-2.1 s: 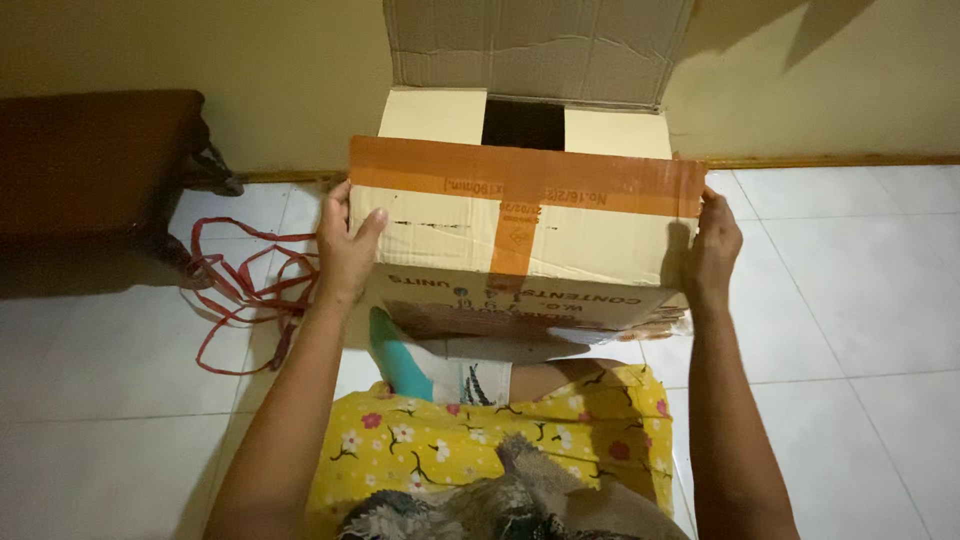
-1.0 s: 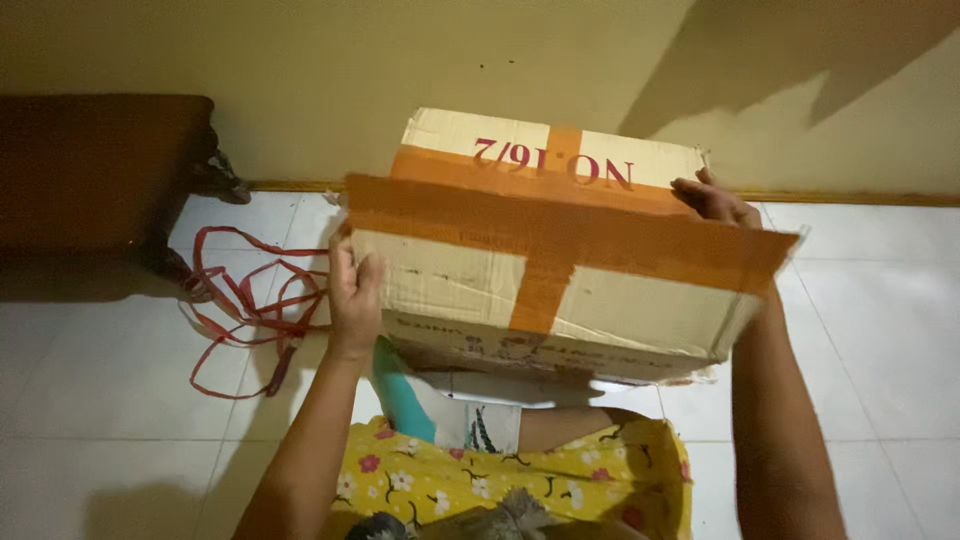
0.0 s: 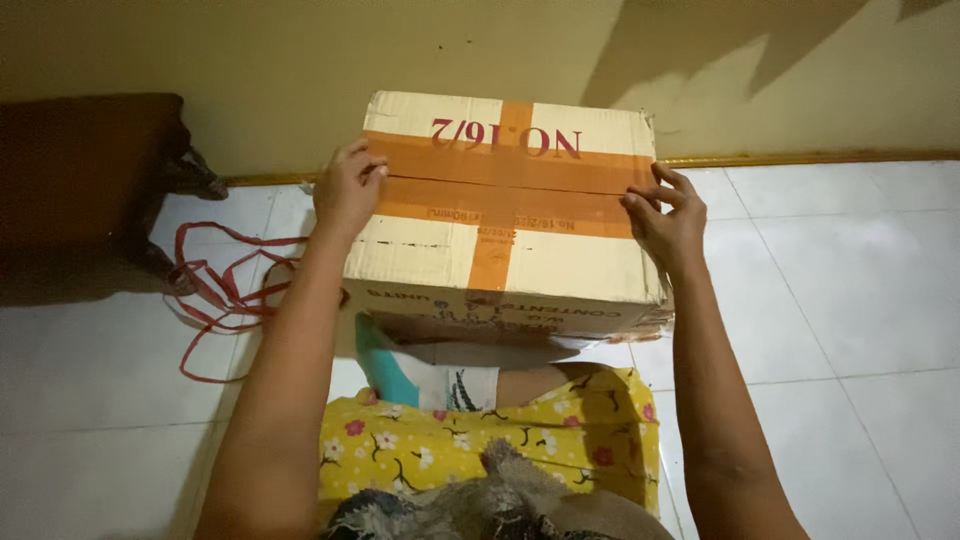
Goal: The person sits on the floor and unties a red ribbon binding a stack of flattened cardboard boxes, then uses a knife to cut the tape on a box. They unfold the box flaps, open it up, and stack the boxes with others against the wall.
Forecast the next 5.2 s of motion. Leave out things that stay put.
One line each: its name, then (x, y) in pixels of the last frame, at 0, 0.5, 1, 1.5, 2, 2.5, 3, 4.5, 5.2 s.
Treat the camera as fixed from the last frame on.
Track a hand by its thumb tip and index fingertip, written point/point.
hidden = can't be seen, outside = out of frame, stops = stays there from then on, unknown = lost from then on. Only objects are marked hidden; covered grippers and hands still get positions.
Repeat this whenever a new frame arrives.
cream cardboard box with orange tape: (507, 213) (516, 201) (596, 164) (568, 172) (551, 184) (500, 183) (549, 162) (930, 187) (908, 227)
left hand: (383, 172)/(379, 159) (375, 159)/(370, 158) (454, 101)/(454, 88) (409, 123)/(409, 124) (417, 139)/(415, 132) (349, 168)/(356, 161) (360, 139)/(373, 139) (746, 112)/(732, 88) (726, 168)/(712, 133)
right hand: (627, 201)/(638, 186) (632, 227)/(657, 188) (739, 188)/(773, 145) (709, 160)/(737, 115) (671, 272)/(663, 283) (668, 265)/(661, 273) (720, 271)/(691, 246) (916, 306)/(866, 280) (854, 322)/(821, 309)

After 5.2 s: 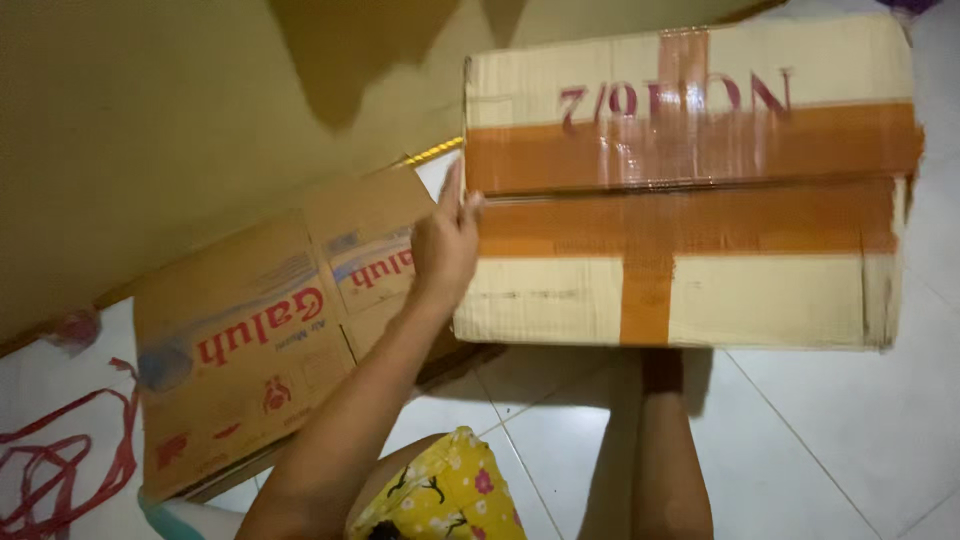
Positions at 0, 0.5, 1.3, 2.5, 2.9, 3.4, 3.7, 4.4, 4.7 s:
cream cardboard box with orange tape: (682, 187) (685, 186) (741, 318) (683, 208) (699, 183) (648, 145) (619, 144) (599, 138) (600, 132)
left hand: (480, 193)/(455, 154) (509, 194)/(485, 158) (461, 255)/(482, 254) (458, 218)/(490, 217) (532, 259)/(488, 196) (577, 294)/(565, 196) (552, 254)/(549, 180) (541, 243)/(534, 175) (539, 225)/(533, 160)
right hand: (679, 277)/(650, 270) (730, 350)/(710, 368) (523, 260)/(581, 206) (478, 184)/(491, 101) (492, 100)/(497, 53) (782, 152)/(847, 126) (750, 133)/(832, 106) (741, 110)/(804, 107) (681, 131)/(719, 133)

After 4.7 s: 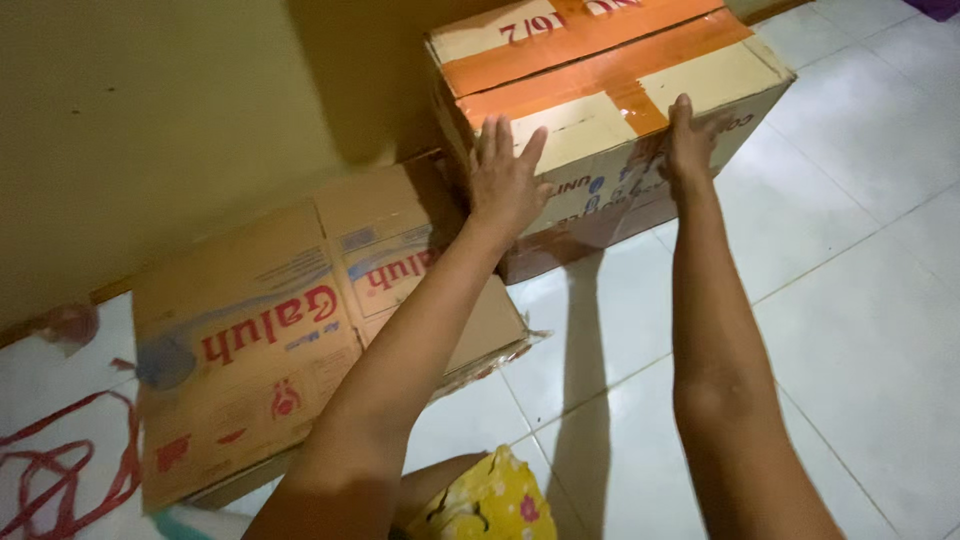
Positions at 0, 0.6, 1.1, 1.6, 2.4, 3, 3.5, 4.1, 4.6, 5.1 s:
brown Galuh cardboard box: (318, 318) (328, 335) (315, 380) (277, 442) (282, 308) (296, 351) (285, 349) (197, 427) (143, 450) (136, 475)
left hand: (552, 189)/(545, 124) (383, 396)/(366, 341) (312, 426)/(312, 418) (293, 409)/(307, 381) (326, 413)/(326, 355) (330, 423)/(340, 355) (315, 395)/(311, 377) (221, 416)/(220, 387) (100, 397)/(81, 384) (109, 387)/(110, 347)
right hand: (685, 96)/(722, 98) (465, 367)/(451, 312) (438, 398)/(430, 366) (432, 398)/(419, 351) (406, 253)/(396, 220) (464, 323)/(454, 284) (444, 358)/(426, 327) (447, 286)/(449, 284) (438, 240)/(436, 230) (465, 262)/(458, 236)

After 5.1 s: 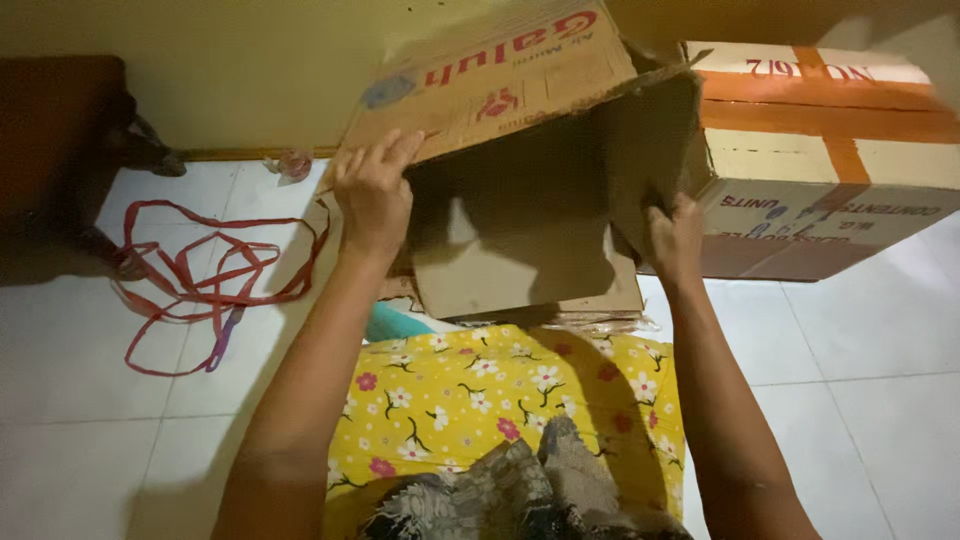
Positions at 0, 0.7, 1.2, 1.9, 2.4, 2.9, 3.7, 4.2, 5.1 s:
brown Galuh cardboard box: (518, 162) (523, 188) (516, 191) (516, 189) (512, 187) (509, 187) (502, 190) (512, 196) (502, 195)
left hand: (390, 165)/(415, 131) (373, 128)/(362, 82) (353, 191)/(363, 184) (386, 233)/(397, 217) (379, 199)/(322, 165) (411, 137)/(382, 77) (414, 134)/(364, 89) (414, 144)/(387, 135) (370, 225)/(379, 220)
right hand: (651, 202)/(652, 182) (730, 191)/(725, 190) (740, 136)/(725, 133) (588, 193)/(584, 162) (628, 158)/(652, 122) (602, 193)/(642, 152) (592, 193)/(646, 136) (618, 149)/(631, 152) (595, 251)/(595, 242)

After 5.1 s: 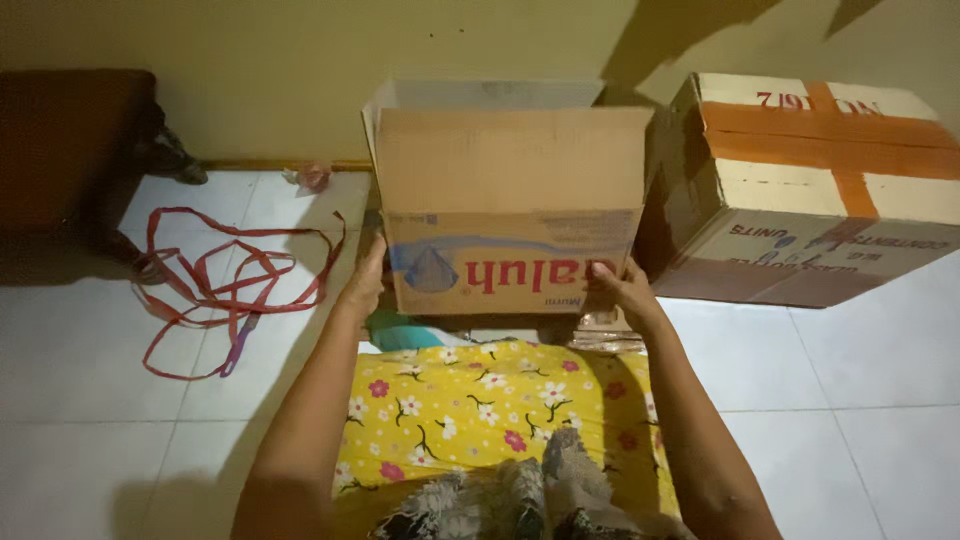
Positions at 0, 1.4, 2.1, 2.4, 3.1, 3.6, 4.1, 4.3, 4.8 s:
brown Galuh cardboard box: (507, 210) (544, 198) (560, 263) (546, 212) (533, 204) (520, 188) (522, 192) stops
left hand: (376, 237)/(385, 232) (398, 276)/(407, 274) (394, 281)/(399, 279) (400, 274)/(404, 271) (366, 206)/(368, 196) (416, 197)/(373, 148) (422, 216)/(413, 176) (410, 223)/(419, 190) (411, 249)/(421, 247)
right hand: (598, 267)/(597, 258) (628, 249)/(615, 242) (639, 268)/(634, 265) (630, 264)/(627, 260) (643, 258)/(651, 257) (643, 222)/(640, 217) (638, 238)/(640, 226) (647, 225)/(633, 234) (668, 199)/(646, 200)

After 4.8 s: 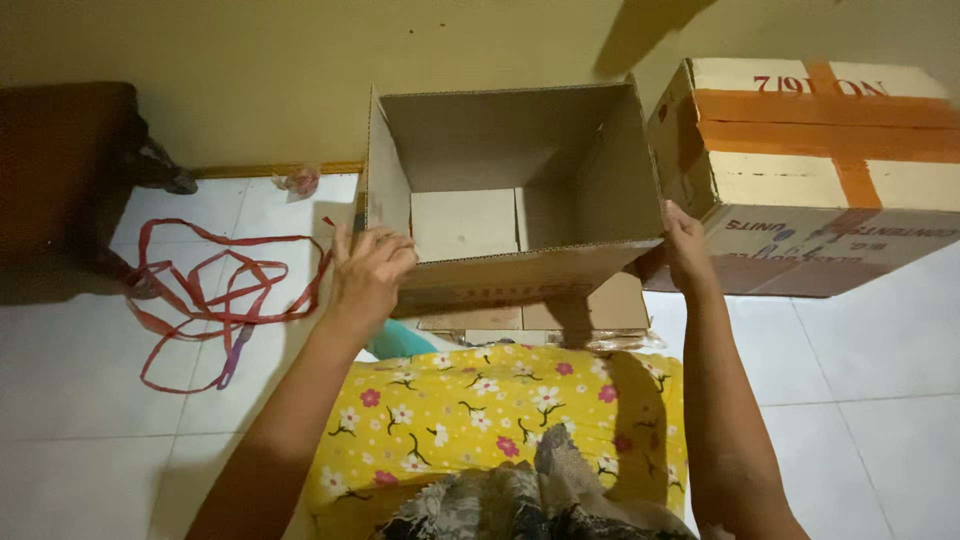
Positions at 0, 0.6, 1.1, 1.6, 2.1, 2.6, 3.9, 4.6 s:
brown Galuh cardboard box: (513, 202) (501, 203) (488, 190) (487, 203) (501, 208) (501, 199) stops
left hand: (399, 265)/(410, 262) (521, 144)/(518, 117) (509, 143)/(512, 93) (435, 234)/(434, 191) (407, 233)/(378, 195) (405, 73)/(399, 80) (354, 190)/(387, 189) (409, 204)/(385, 174)
right hand: (667, 196)/(645, 197) (638, 186)/(646, 150) (597, 187)/(574, 203) (573, 248)/(570, 211) (577, 252)/(569, 214) (584, 224)/(574, 208) (657, 195)/(611, 188) (577, 214)/(589, 192)

